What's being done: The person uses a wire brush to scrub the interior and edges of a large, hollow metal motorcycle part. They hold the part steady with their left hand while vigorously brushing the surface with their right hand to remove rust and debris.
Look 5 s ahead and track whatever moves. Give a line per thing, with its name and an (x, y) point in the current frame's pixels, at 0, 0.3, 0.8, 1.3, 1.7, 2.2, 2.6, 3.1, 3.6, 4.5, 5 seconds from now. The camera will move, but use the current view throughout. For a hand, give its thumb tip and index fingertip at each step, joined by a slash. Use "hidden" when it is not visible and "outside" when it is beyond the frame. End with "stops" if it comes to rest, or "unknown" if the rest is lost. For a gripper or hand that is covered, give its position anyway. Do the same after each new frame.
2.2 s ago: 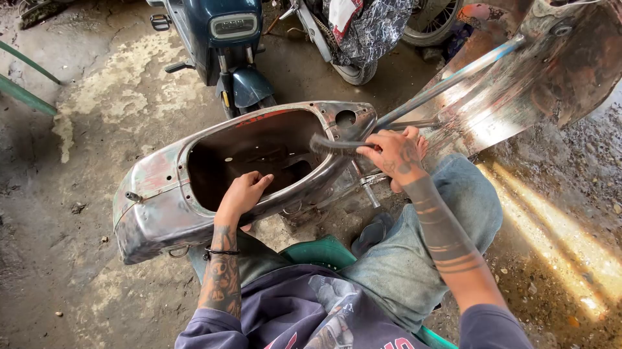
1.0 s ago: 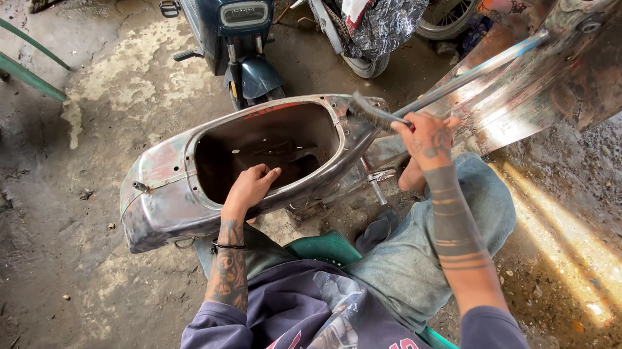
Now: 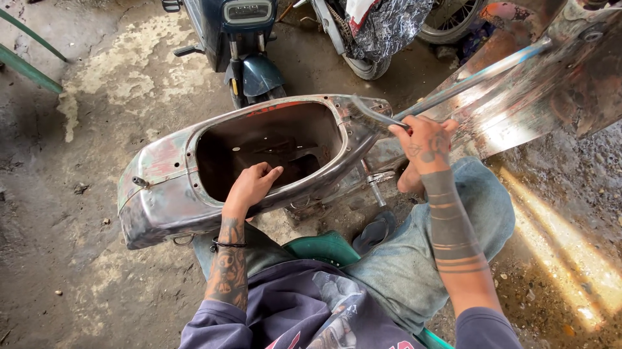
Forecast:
wire brush with red handle: (382, 116) (372, 120) (388, 114) (368, 134) (366, 136) (354, 143) (373, 124) (396, 122) (395, 122) (380, 116) (349, 141)
right hand: (385, 131)/(396, 135) (375, 137)/(384, 142) (397, 126)/(409, 128) (383, 137)/(395, 139) (384, 139)/(395, 140) (373, 151)/(381, 146) (390, 139)/(399, 138) (403, 135)/(409, 126) (397, 130)/(406, 122) (391, 129)/(406, 130) (362, 143)/(373, 140)

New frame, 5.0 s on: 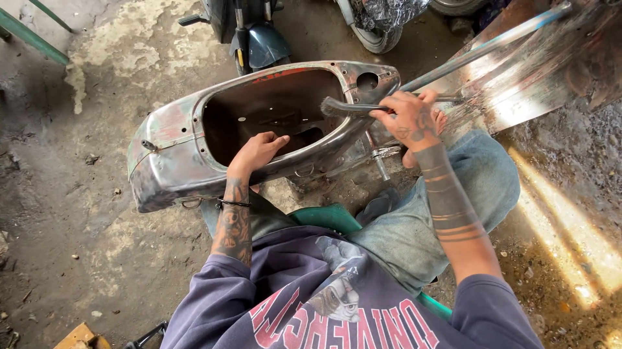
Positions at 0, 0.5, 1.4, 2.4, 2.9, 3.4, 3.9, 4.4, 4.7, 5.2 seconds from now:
wire brush with red handle: (361, 108) (368, 98) (379, 92) (396, 87) (394, 92) (390, 93) (383, 100) (378, 107) (386, 95) (391, 88)
right hand: (374, 110)/(385, 108) (379, 107)/(390, 104) (389, 103)/(398, 102) (402, 100)/(412, 99) (402, 101)/(413, 100) (401, 102)/(411, 101) (396, 109)/(406, 106) (390, 115)/(401, 110) (398, 105)/(409, 106) (403, 101)/(413, 103)

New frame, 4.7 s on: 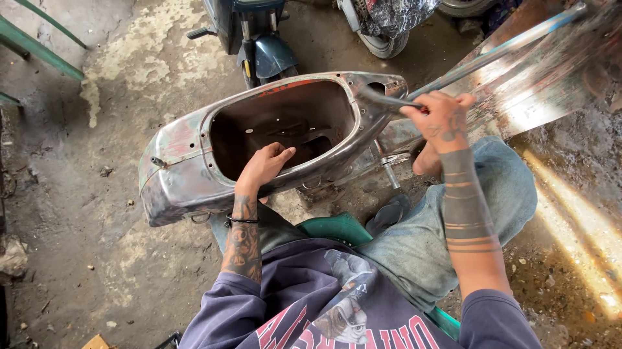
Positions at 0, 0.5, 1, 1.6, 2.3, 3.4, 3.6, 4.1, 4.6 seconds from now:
wire brush with red handle: (391, 101) (396, 94) (404, 93) (387, 106) (386, 94) (391, 98) (379, 103) (380, 93) (378, 95)
right hand: (404, 111)/(415, 112) (408, 107)/(419, 109) (413, 109)/(426, 108) (407, 118)/(416, 114) (400, 110)/(409, 109) (394, 113)/(390, 109) (383, 117)/(383, 111) (393, 110)/(394, 103) (387, 112)/(389, 102)

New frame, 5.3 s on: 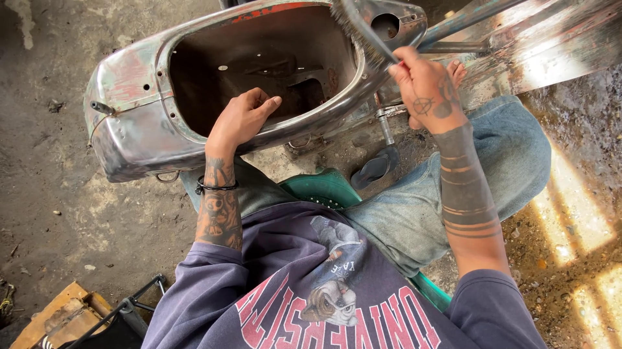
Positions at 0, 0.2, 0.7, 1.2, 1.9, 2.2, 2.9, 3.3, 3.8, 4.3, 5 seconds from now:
wire brush with red handle: (377, 43) (373, 45) (393, 33) (364, 50) (380, 37) (381, 38) (387, 37) (369, 47) (388, 35) (373, 43) (384, 37)
right hand: (389, 73)/(393, 61) (391, 64)/(397, 55) (401, 60)/(405, 50) (386, 74)/(390, 62) (390, 68)/(398, 64) (391, 66)/(398, 62) (400, 60)/(406, 53) (389, 72)/(394, 63) (400, 62)/(404, 54) (387, 74)/(391, 65) (394, 63)/(400, 57)

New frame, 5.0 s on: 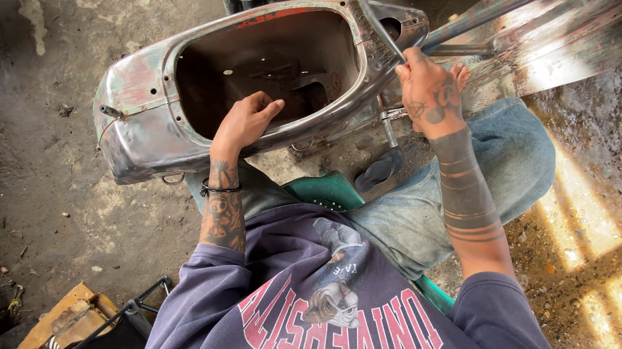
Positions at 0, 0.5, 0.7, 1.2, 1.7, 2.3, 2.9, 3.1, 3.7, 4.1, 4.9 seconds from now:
wire brush with red handle: (388, 41) (377, 47) (371, 51) (387, 40) (368, 53) (372, 53) (393, 41) (372, 52) (374, 52) (457, 19) (470, 15)
left hand: (281, 102)/(269, 111) (282, 102)/(270, 111) (282, 102)/(270, 109) (281, 102)/(269, 111) (281, 103)/(270, 110) (282, 104)/(270, 109) (281, 103)/(269, 110) (281, 103)/(269, 110) (280, 103)/(268, 110) (280, 104)/(267, 109) (369, 96)/(375, 61)
right hand: (397, 67)/(403, 60) (388, 79)/(394, 69) (390, 77)/(396, 66) (395, 70)/(402, 64) (385, 85)/(391, 74) (391, 80)/(396, 70) (400, 71)/(408, 61) (382, 86)/(389, 76) (388, 80)/(396, 71) (446, 46)/(449, 49) (463, 37)/(461, 50)

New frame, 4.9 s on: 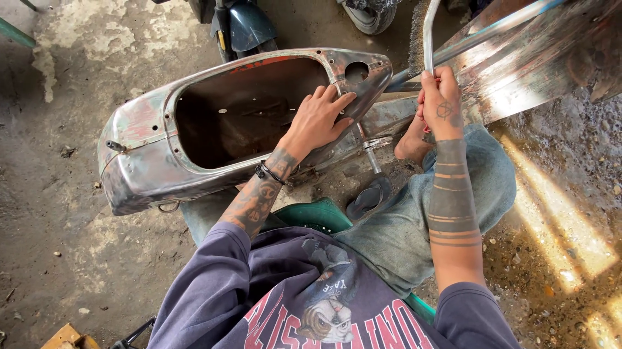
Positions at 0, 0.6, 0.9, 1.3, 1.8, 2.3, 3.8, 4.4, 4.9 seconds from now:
wire brush with red handle: (429, 53) (418, 54) (412, 56) (403, 63) (383, 70) (381, 60) (389, 55) stops
left hand: (350, 123)/(353, 93) (351, 122)/(351, 97) (352, 120)/(351, 97) (336, 145)/(344, 102) (327, 147)/(321, 120) stops
right hand: (425, 71)/(426, 81) (420, 74)/(421, 84) (417, 76)/(417, 84) (410, 86)/(415, 86) (399, 100)/(397, 84) (392, 89)/(392, 69) (391, 79)/(399, 64) (393, 76)/(401, 60) (389, 78)/(395, 62)

